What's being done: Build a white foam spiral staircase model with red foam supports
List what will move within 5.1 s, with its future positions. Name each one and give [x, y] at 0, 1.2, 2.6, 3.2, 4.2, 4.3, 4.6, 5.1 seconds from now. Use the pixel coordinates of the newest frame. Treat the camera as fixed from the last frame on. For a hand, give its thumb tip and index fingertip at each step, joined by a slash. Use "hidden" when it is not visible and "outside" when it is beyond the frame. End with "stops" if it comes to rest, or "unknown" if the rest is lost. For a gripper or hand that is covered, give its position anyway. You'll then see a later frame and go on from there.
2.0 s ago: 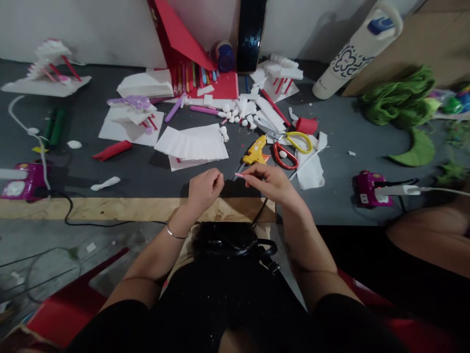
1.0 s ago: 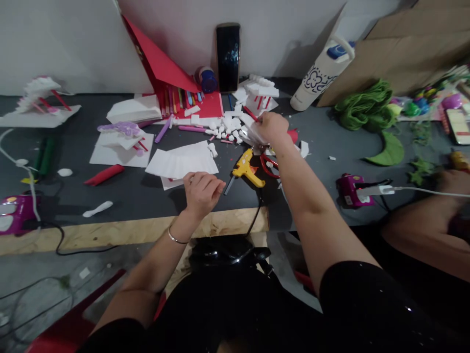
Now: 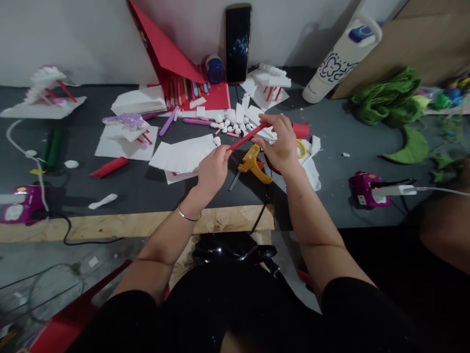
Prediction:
long red foam stick: [246, 137] [253, 146] [254, 154] [253, 158] [233, 124] [228, 119] [229, 140] [245, 164]
red and yellow scissors: [297, 149] [297, 149] [297, 149] [297, 149] [297, 149] [297, 149] [281, 151] [277, 152]
left hand: [228, 151]/[230, 151] [241, 161]/[236, 172] [254, 172]/[246, 176] [252, 170]/[246, 178] [224, 148]/[231, 156] [221, 150]/[224, 157] [221, 166]/[219, 178] [231, 187]/[233, 192]
right hand: [249, 138]/[252, 121] [245, 150]/[244, 154] [255, 140]/[247, 143] [262, 131]/[254, 144] [265, 135]/[264, 138] [267, 148]/[269, 147] [287, 156]/[284, 151] [279, 163]/[278, 154]

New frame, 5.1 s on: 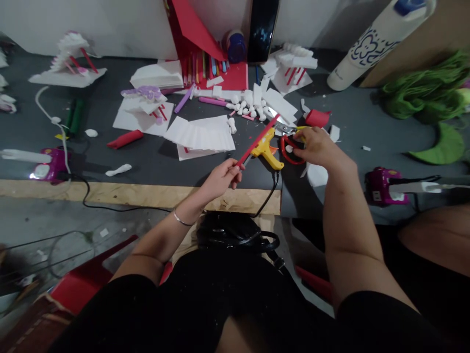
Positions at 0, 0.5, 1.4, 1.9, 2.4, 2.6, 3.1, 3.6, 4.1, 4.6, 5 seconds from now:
long red foam stick: [258, 140] [244, 124] [322, 64] [301, 73] [296, 76] [276, 78] [269, 58] [285, 50] [307, 62] [278, 78] [255, 90]
red and yellow scissors: [291, 137] [329, 107] [304, 117] [352, 116] [359, 120] [336, 121] [307, 131] [374, 80] [371, 77] [302, 135] [266, 146]
left hand: [239, 167]/[241, 172] [233, 151]/[232, 157] [281, 123]/[271, 130] [268, 116]/[266, 118] [269, 117]/[267, 121] [266, 118]/[265, 123] [260, 110]/[267, 114] [269, 105]/[275, 109] [282, 103]/[289, 108] unknown
right hand: [291, 151]/[291, 141] [311, 118]/[321, 100] [283, 121]/[280, 116] [321, 123]/[330, 113] [324, 135]/[338, 115] [315, 135]/[317, 114] [298, 145]/[292, 123] [386, 74]/[353, 67] [400, 66]/[347, 73] [289, 144]/[289, 142] [252, 154]/[263, 157]

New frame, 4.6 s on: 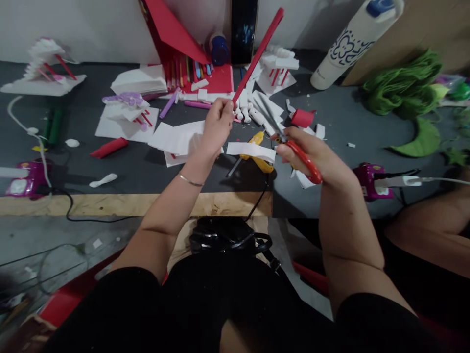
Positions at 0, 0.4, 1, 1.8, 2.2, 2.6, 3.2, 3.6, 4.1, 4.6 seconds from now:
long red foam stick: [261, 82] [238, 95] [239, 100] [243, 102] [243, 98] [246, 100] [230, 108] stops
short red foam piece: hidden hidden hidden hidden hidden hidden [227, 133] [228, 156] [178, 171] [177, 165]
red and yellow scissors: [284, 139] [249, 152] [246, 151] [247, 149] [247, 149] [247, 150] [255, 150] [263, 140] [261, 139] [264, 136]
right hand: [272, 149]/[275, 146] [237, 160]/[250, 161] [235, 160]/[249, 162] [237, 158]/[252, 162] [238, 159]/[253, 163] [238, 159]/[254, 163] [240, 157]/[257, 163] [252, 149]/[258, 136] [260, 148]/[257, 132] [264, 145]/[263, 129]

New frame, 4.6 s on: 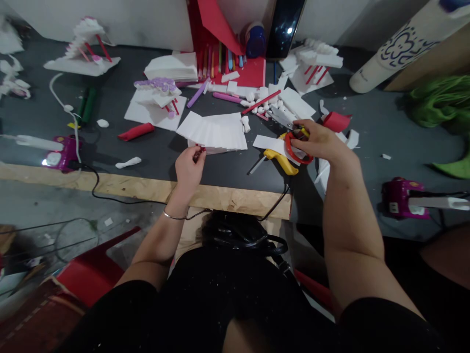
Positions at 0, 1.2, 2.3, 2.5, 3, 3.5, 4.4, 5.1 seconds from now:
short red foam piece: [198, 154] [199, 153] [198, 153] [194, 158] [199, 158] [242, 158] [252, 134] [247, 129]
red and yellow scissors: [293, 134] [305, 123] stops
yellow glue gun: [279, 158] [279, 158] [279, 158] [280, 156] [281, 153] [288, 152] [343, 111] [292, 146]
left hand: [200, 156]/[203, 153] [202, 154]/[205, 154] [199, 158]/[201, 156] [195, 162]/[195, 161] [198, 162]/[197, 164] [242, 164]/[240, 165] [253, 140]/[253, 142] [244, 131]/[251, 129]
right hand: [290, 143]/[290, 127] [241, 146]/[226, 139] [222, 146]/[211, 146] [255, 140]/[249, 143] [279, 166]/[279, 152] [286, 160]/[290, 137] [299, 144]/[302, 128] [273, 159]/[272, 171]

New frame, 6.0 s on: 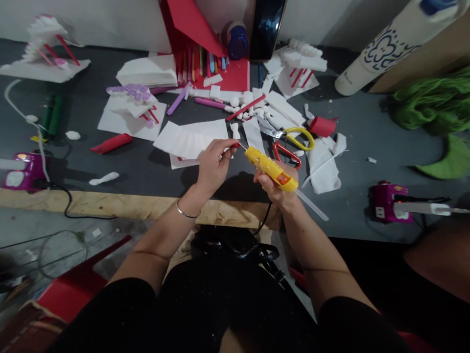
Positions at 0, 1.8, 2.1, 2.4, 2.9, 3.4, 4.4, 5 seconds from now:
short red foam piece: [234, 145] [231, 143] [226, 135] [226, 136] [230, 141] [235, 144] [232, 144] [229, 144]
yellow glue gun: [270, 170] [273, 174] [292, 176] [281, 181] [272, 186] [270, 186] [268, 187] [273, 183]
left hand: [232, 148]/[239, 146] [231, 145]/[234, 142] [229, 141]/[227, 140] [232, 136]/[224, 139] [233, 137]/[234, 145] [239, 143]/[239, 150] [232, 142]/[233, 149] [233, 141]/[232, 152]
right hand: [259, 175]/[257, 185] [257, 185]/[260, 187] [275, 195]/[269, 183] [264, 195]/[261, 185] [259, 199]/[259, 189] [251, 196]/[261, 191] [246, 192]/[261, 191] [252, 189]/[265, 186]

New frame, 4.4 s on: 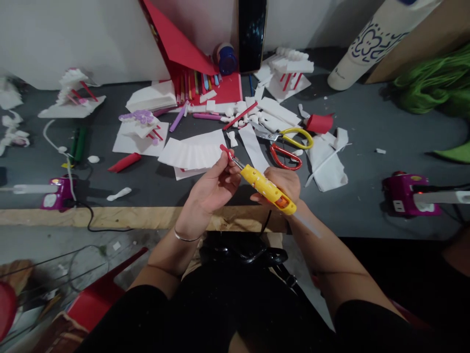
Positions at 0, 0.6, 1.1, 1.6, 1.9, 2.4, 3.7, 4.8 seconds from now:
short red foam piece: [227, 152] [223, 153] [198, 180] [189, 178] [194, 178] [202, 175] [181, 183] [191, 174]
yellow glue gun: [268, 189] [273, 185] [275, 156] [268, 158] [261, 164] [255, 174] stops
left hand: [227, 150]/[228, 156] [227, 149]/[227, 160] [204, 184]/[198, 184] [194, 182]/[189, 183] [199, 181]/[192, 182] [207, 177]/[201, 180] [188, 182]/[186, 185] [193, 181]/[193, 180]
right hand: [245, 196]/[260, 194] [249, 193]/[263, 188] [256, 172]/[273, 165] [259, 174]/[267, 163] [260, 179]/[262, 169] [246, 179]/[247, 169] [338, 169]/[334, 170] [203, 170]/[201, 164]

